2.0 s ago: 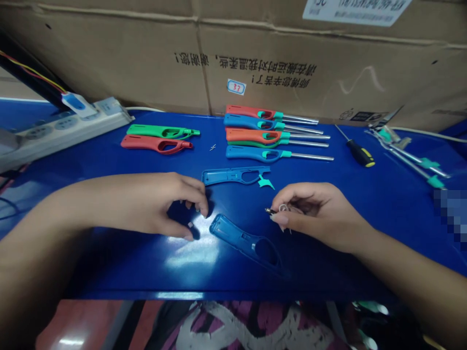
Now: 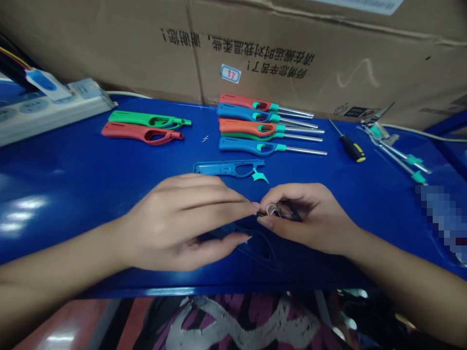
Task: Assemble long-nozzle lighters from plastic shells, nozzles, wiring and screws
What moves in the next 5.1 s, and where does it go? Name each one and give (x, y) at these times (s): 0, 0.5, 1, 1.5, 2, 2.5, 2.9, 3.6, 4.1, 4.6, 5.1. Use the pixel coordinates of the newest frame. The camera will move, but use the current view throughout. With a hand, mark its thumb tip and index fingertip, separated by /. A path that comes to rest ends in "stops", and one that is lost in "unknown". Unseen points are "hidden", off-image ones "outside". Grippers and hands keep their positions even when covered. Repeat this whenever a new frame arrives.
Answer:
lighter nozzle with wired black igniter: (276, 211) (279, 205) (277, 205) (278, 199) (275, 202) (274, 206) (274, 206) (272, 210) (272, 215) (268, 223) (269, 217)
tiny white cap: (205, 221) (181, 223) (203, 207) (228, 189) (243, 199) (249, 202) (251, 202) hidden hidden hidden hidden
left hand: (236, 234)/(261, 220) (173, 232)/(191, 235) (181, 220)/(186, 234) (228, 191)/(229, 186) (245, 206)/(246, 196) (247, 205)/(253, 197) (247, 206)/(253, 201) (248, 208)/(250, 205) (250, 216)/(250, 212) (253, 231)/(250, 221) (252, 221)/(252, 227)
right hand: (259, 220)/(263, 217) (261, 215)/(266, 211) (260, 212)/(265, 212) (261, 205)/(264, 205) (259, 207)/(262, 207) (261, 211)/(261, 211) (260, 211)/(260, 209) (258, 216)/(258, 212) (257, 222)/(256, 220) (258, 230)/(257, 229) (257, 225)/(259, 223)

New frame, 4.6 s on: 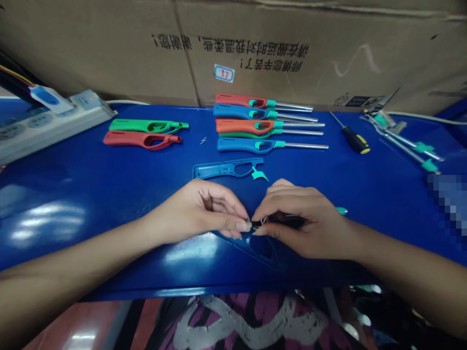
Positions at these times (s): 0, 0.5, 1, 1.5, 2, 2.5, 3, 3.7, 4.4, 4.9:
blue lighter shell half: (247, 244) (247, 244) (247, 244) (247, 244) (247, 244) (247, 244) (247, 244) (247, 244) (233, 209) (241, 215)
lighter nozzle with wired black igniter: (267, 222) (268, 216) (263, 213) (257, 208) (258, 209) (258, 210) (259, 214) (265, 213) (268, 205) (257, 209)
tiny white cap: hidden hidden hidden hidden hidden hidden hidden (245, 206) (245, 194) (241, 198)
left hand: (252, 231)/(249, 221) (252, 221)/(252, 227) (246, 210)/(244, 217) (246, 211)/(249, 207) (248, 211)/(249, 209) (247, 214)/(248, 211) (246, 224)/(247, 218) (239, 211)/(250, 211) (227, 219)/(241, 201) (241, 211)/(253, 205)
right hand: (257, 230)/(256, 228) (257, 224)/(258, 223) (256, 222)/(251, 215) (260, 208)/(255, 217) (260, 211)/(256, 211) (261, 214)/(251, 208) (263, 217)/(256, 216) (258, 226)/(251, 213) (258, 216)/(258, 206) (260, 221)/(250, 211)

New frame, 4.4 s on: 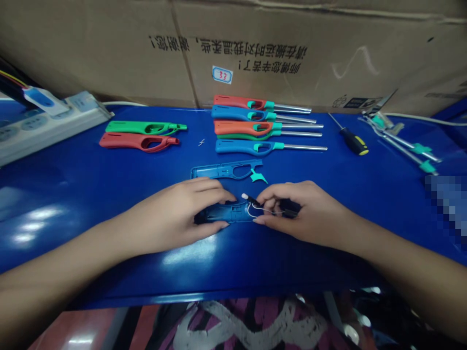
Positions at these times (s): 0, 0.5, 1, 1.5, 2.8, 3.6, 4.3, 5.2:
blue lighter shell half: (232, 212) (232, 224) stops
lighter nozzle with wired black igniter: (268, 208) (256, 212) (255, 210) (255, 211) (267, 183) (267, 180) (261, 182) (260, 183)
tiny white cap: (244, 196) (240, 201) (235, 206) hidden hidden hidden hidden hidden
left hand: (226, 223)/(241, 204) (240, 215)/(252, 209) (240, 210)/(246, 199) (241, 206)/(246, 202) (222, 168)/(220, 169) (217, 172)/(219, 168) (221, 170)/(221, 182) (227, 175)/(232, 183)
right hand: (258, 219)/(257, 209) (260, 225)/(249, 214) (264, 210)/(257, 212) (263, 210)/(256, 211) (286, 195)/(284, 194) (278, 192)/(279, 187) (273, 192)/(272, 192) (276, 189)/(267, 183)

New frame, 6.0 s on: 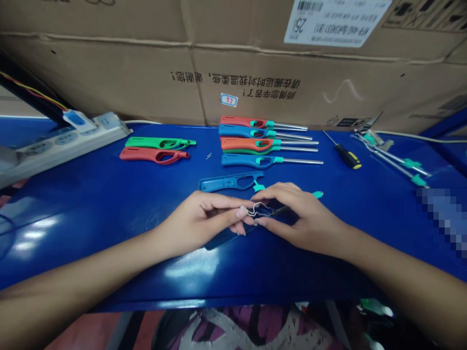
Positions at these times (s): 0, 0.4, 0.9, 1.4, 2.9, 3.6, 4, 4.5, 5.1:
lighter nozzle with wired black igniter: (263, 210) (263, 214) (267, 212) (266, 214) (266, 191) (263, 212) (262, 215) (261, 225) (263, 225)
tiny white cap: hidden hidden hidden (250, 213) (241, 207) stops
left hand: (246, 215)/(260, 209) (247, 217)/(251, 217) (238, 203)/(237, 203) (246, 223)/(257, 209) (231, 191)/(230, 188) (245, 226)/(249, 223) (246, 224)/(250, 218) (247, 227)/(254, 222) (252, 231)/(259, 231)
right hand: (260, 218)/(255, 206) (256, 221)/(265, 229) (260, 219)/(271, 228) (261, 221)/(267, 226) (271, 195)/(274, 197) (265, 205)/(262, 206) (263, 214)/(262, 218) (264, 228)/(261, 233) (259, 232)/(256, 236)

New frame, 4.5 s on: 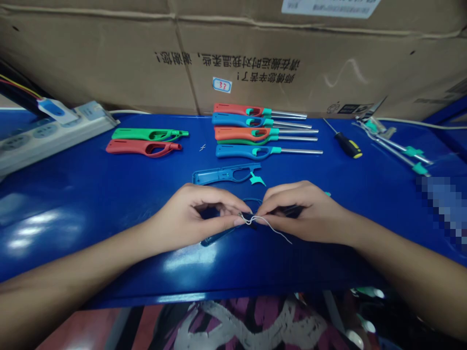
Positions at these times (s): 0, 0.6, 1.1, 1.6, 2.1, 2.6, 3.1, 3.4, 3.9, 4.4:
lighter nozzle with wired black igniter: (257, 219) (258, 219) (258, 217) (257, 218) (257, 217) (261, 216) (262, 216) (261, 213) (263, 211) (268, 206)
left hand: (242, 221)/(249, 215) (247, 225)/(254, 225) (247, 223)/(254, 221) (247, 223)/(253, 221) (247, 223)/(251, 223) (247, 222)/(250, 215) (244, 220)/(247, 222) (246, 215)/(245, 220) (236, 199)/(245, 202) (233, 205)/(245, 203)
right hand: (260, 222)/(257, 226) (254, 226)/(251, 230) (254, 223)/(251, 228) (254, 220)/(251, 228) (254, 221)/(249, 228) (254, 222)/(254, 225) (254, 222)/(254, 227) (252, 217)/(249, 220) (255, 218)/(255, 219) (257, 213)/(256, 210)

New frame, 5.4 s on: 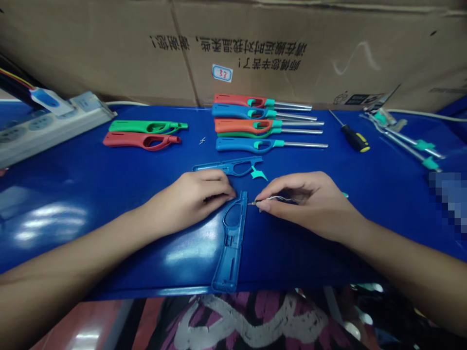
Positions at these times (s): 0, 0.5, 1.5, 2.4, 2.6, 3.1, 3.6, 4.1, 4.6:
lighter nozzle with wired black igniter: (270, 199) (270, 196) (266, 201) (265, 206) (264, 207) (267, 204) (260, 213) (256, 218) (264, 206)
tiny white cap: hidden (231, 187) (244, 203) (247, 208) (247, 209) (249, 207) (248, 215) (247, 218) (246, 209)
left hand: (231, 196)/(238, 199) (226, 191)/(232, 192) (244, 209)/(245, 205) (245, 211)/(248, 212) (247, 213)/(249, 213) (249, 218)/(254, 207) (248, 221)/(252, 221) (246, 224)/(252, 227) (245, 214)/(249, 212)
right hand: (258, 206)/(258, 203) (257, 203)/(256, 199) (258, 205)/(253, 205) (259, 211)/(252, 214) (259, 212)/(252, 215) (259, 212)/(257, 211) (260, 215)/(254, 218) (260, 219)/(249, 227) (260, 214)/(252, 213)

